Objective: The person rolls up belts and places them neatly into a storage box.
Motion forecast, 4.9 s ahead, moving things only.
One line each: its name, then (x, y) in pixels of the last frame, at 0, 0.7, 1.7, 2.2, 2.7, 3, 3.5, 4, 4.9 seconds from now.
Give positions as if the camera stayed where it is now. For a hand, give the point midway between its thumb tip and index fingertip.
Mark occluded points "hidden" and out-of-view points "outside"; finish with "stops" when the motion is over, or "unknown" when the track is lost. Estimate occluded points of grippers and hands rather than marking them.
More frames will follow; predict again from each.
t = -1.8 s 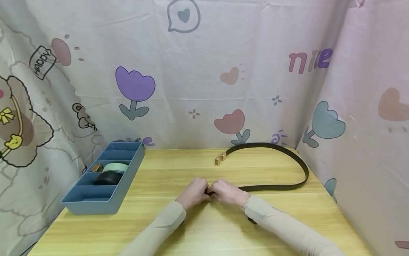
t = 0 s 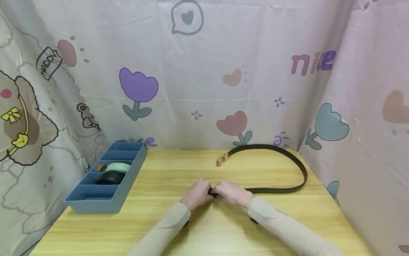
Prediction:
black belt with gold buckle: (276, 191) (275, 192) (272, 191) (271, 191) (269, 189) (268, 190) stops

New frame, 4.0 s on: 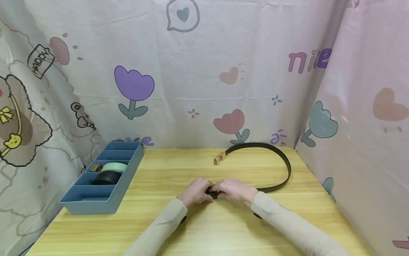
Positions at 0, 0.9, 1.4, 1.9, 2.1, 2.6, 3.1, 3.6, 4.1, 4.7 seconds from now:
black belt with gold buckle: (265, 189) (263, 190) (261, 189) (262, 189) (262, 189) (259, 189) (258, 190) (257, 188) stops

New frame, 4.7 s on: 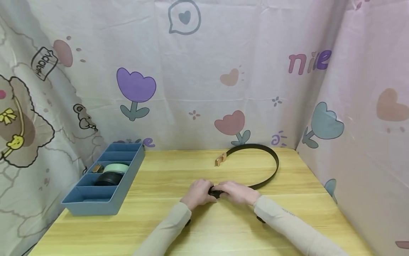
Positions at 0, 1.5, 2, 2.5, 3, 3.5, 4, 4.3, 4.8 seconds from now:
black belt with gold buckle: (256, 186) (254, 186) (250, 185) (248, 184) (249, 183) (249, 184) (247, 183) stops

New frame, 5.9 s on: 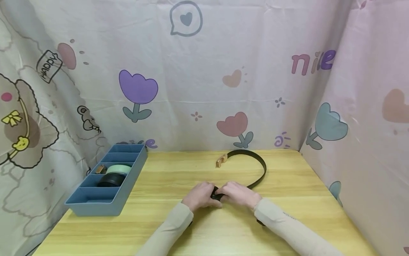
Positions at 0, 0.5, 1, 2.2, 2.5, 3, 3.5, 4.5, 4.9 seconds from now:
black belt with gold buckle: (251, 186) (250, 184) (248, 186) (217, 195) (217, 195) (215, 193) (217, 195) stops

